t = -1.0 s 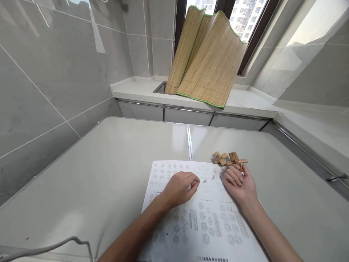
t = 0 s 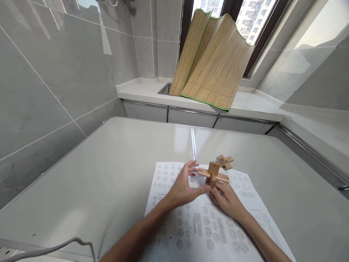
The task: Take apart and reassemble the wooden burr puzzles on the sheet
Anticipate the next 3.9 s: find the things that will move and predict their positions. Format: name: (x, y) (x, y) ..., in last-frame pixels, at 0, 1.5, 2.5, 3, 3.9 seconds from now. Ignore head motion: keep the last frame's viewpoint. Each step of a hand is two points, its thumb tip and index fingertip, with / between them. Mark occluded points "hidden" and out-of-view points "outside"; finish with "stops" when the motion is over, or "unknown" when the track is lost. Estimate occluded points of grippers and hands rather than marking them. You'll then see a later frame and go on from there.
flat wooden piece with C-shaped notch: (213, 174) (207, 177) (208, 175) (206, 177) (176, 166)
flat wooden piece with C-shaped notch: (213, 175) (207, 176) (206, 174) (207, 169) (212, 162)
flat wooden piece with closed slot: (213, 175) (208, 176) (207, 174) (208, 168) (213, 165)
left hand: (209, 189)/(198, 162) (214, 193)/(203, 172) (212, 190)/(204, 177) (208, 182)/(200, 180) (175, 166)/(174, 167)
right hand: (206, 185)/(215, 199) (214, 175)/(221, 194) (212, 176)/(217, 190) (214, 172)/(216, 183) (220, 168)/(218, 175)

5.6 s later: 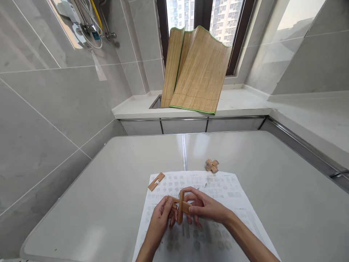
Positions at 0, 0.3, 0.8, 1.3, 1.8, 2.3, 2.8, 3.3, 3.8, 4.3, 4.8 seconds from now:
flat wooden piece with C-shaped notch: (179, 205) (178, 202) (177, 201) (177, 200) (178, 202) (177, 203) (175, 206) (175, 209) (176, 208) (172, 198) (159, 185)
flat wooden piece with closed slot: (181, 207) (188, 206) (188, 205) (186, 205) (189, 208) (188, 210) (195, 213) (187, 201) (185, 205) (178, 204) (163, 188)
left hand: (174, 198)/(176, 209) (173, 197)/(175, 209) (172, 196)/(175, 206) (169, 195)/(173, 205) (171, 197)/(176, 207) (169, 196)/(174, 208) (165, 195)/(168, 209) (172, 193)/(170, 203) (174, 191)/(172, 195) (179, 208)/(173, 188) (162, 189)/(160, 178)
right hand: (189, 211)/(180, 195) (187, 205)/(187, 200) (188, 201)/(187, 198) (187, 202)/(186, 197) (189, 206)/(190, 199) (188, 207)/(189, 201) (190, 207)/(188, 204) (185, 199)/(182, 186) (187, 200)/(181, 193) (186, 198)/(180, 192) (188, 196)/(182, 192)

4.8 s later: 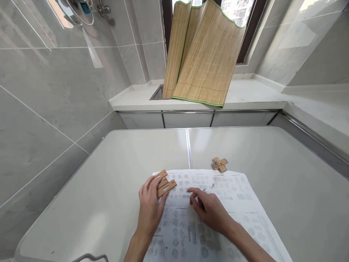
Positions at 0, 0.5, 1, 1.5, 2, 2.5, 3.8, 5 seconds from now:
small chunky wooden burr puzzle: (220, 164) (220, 164) (220, 164) (218, 162) (205, 170) (188, 213) (185, 228) (175, 236)
left hand: (166, 190)/(162, 178) (184, 212)/(184, 212) (186, 216)/(188, 219) (186, 217)/(188, 220) (184, 217)/(186, 219) (191, 233)/(185, 201) (193, 238)/(189, 226) (175, 256)/(174, 223)
right hand: (194, 199)/(187, 193) (194, 198)/(188, 195) (211, 175)/(212, 166) (211, 174)/(218, 157) (209, 176)/(205, 172) (199, 211)/(197, 221) (192, 238)/(192, 222) (192, 244)/(189, 219)

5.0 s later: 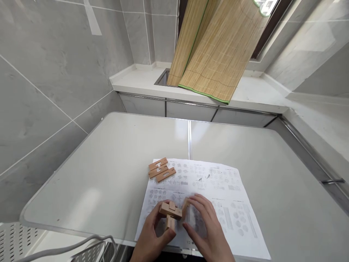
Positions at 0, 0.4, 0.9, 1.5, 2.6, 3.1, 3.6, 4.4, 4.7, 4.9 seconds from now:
small chunky wooden burr puzzle: (173, 214) (186, 216) (186, 207) (185, 207) (155, 189) stops
left hand: (176, 229)/(173, 204) (191, 238)/(184, 207) (176, 219)/(179, 194) (191, 219)/(195, 197) (144, 184)/(139, 179) (141, 187)/(142, 182) (142, 185)/(144, 180) (145, 184)/(147, 180) stops
right hand: (188, 221)/(187, 202) (195, 226)/(192, 216) (198, 210)/(202, 214) (219, 215)/(216, 214) (220, 214)/(217, 216) unknown

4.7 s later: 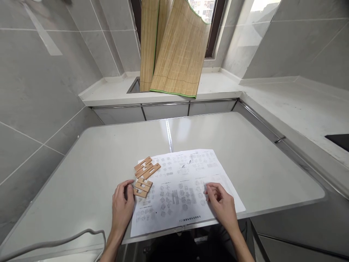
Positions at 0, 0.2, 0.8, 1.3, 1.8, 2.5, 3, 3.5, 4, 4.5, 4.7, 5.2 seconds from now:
flat wooden piece with C-shaped notch: (143, 163) (143, 163) (145, 162) (145, 161) (172, 166) (188, 173) stops
flat wooden piece with C-shaped notch: (145, 170) (145, 170) (146, 168) (147, 168) (172, 173) (188, 181) (190, 181) (188, 186) (183, 192) stops
flat wooden piece with closed slot: (152, 171) (152, 171) (152, 171) (152, 171) (178, 178) (195, 188) (194, 193) (203, 186) (197, 182) (188, 184) (189, 185) (190, 187)
left hand: (131, 186)/(133, 183) (131, 186)/(134, 183) (147, 169)/(144, 165) (151, 169)/(144, 169) (179, 175)/(173, 170) (183, 173)/(180, 172) (186, 180)/(180, 183) (189, 189)/(185, 192) (180, 196)/(184, 205) (179, 196)/(183, 200) (179, 196)/(183, 197) (177, 196)/(181, 193)
right hand: (207, 187)/(206, 188) (207, 187)/(205, 188) (207, 189)/(206, 190) (207, 189)/(205, 190) (206, 188)/(205, 189) (199, 191)/(199, 184) (196, 195)/(196, 195) (205, 188)/(203, 189) (199, 188)/(196, 185) (188, 192)/(187, 186) stops

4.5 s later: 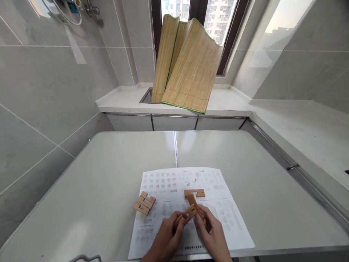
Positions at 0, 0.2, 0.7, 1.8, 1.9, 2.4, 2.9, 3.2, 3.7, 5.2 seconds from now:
flat wooden piece with C-shaped notch: (195, 193) (195, 193) (195, 193) (195, 193) (195, 193) (195, 193) (195, 193) (195, 193) (195, 193) (192, 212)
flat wooden piece with C-shaped notch: (189, 214) (189, 215) (189, 213) (187, 214) (188, 214) (189, 205) (190, 207) (191, 209) (191, 210) (187, 217)
flat wooden piece with closed slot: (195, 205) (195, 205) (195, 208) (190, 205) (191, 204) (186, 215) (185, 214) (187, 213) (186, 212) (195, 223)
left hand: (186, 219)/(188, 223) (185, 219)/(188, 220) (183, 218)/(186, 214) (182, 217)/(183, 207) (183, 217)/(182, 208) (183, 216)/(178, 212) (186, 220)/(180, 219) (187, 224)/(182, 223) (187, 217)/(188, 221) (187, 221)/(189, 222)
right hand: (196, 215)/(193, 207) (196, 215)/(193, 208) (196, 217)/(193, 205) (198, 218)/(192, 201) (199, 217)/(194, 203) (192, 226)/(187, 217) (193, 225)/(188, 211) (195, 222)/(188, 214) (196, 226)/(192, 213) (203, 222)/(197, 208)

